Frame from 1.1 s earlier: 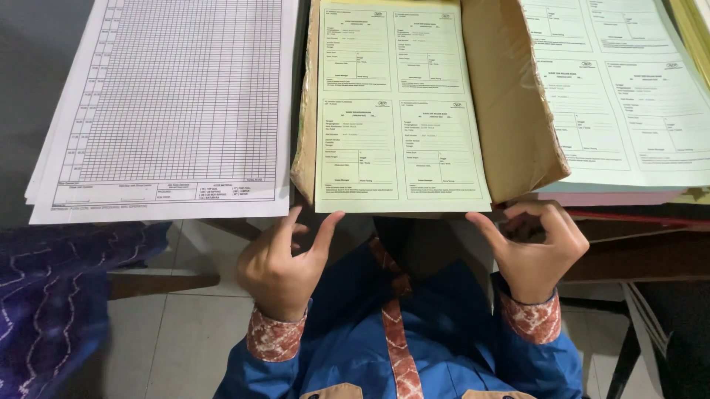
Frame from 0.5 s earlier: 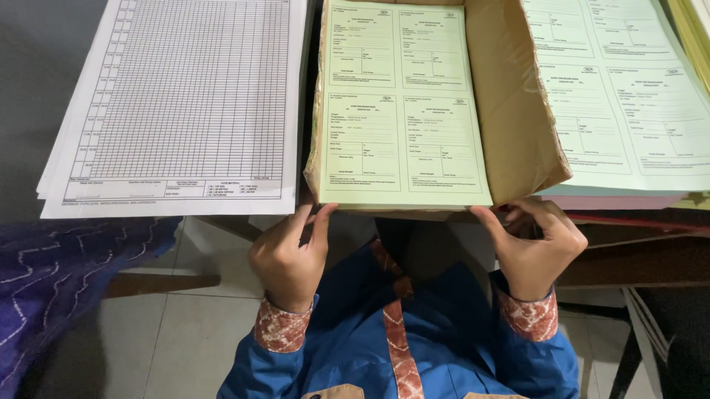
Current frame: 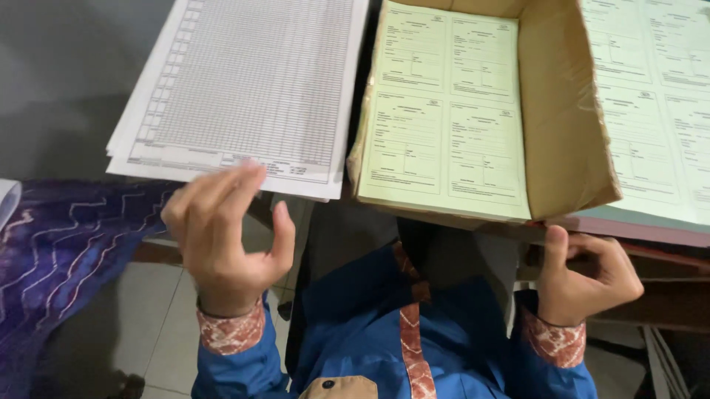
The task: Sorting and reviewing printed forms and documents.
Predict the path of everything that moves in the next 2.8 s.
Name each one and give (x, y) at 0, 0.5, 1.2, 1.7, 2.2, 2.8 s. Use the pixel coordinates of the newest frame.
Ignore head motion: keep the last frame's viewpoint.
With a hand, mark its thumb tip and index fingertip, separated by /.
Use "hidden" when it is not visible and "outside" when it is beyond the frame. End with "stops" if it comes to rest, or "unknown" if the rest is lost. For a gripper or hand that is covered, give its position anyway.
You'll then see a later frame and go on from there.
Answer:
white grid form sheet: (255, 67) (249, 141) (514, 282) (568, 218) (582, 162) (620, 148)
left hand: (282, 206)/(266, 179) (188, 320)/(180, 335) outside (513, 323)/(534, 322) (523, 283)/(528, 273) (554, 280)/(550, 262)
right hand: (560, 224)/(563, 250) (494, 320)/(527, 319) outside (682, 360)/(670, 362) (644, 289)/(647, 290) outside

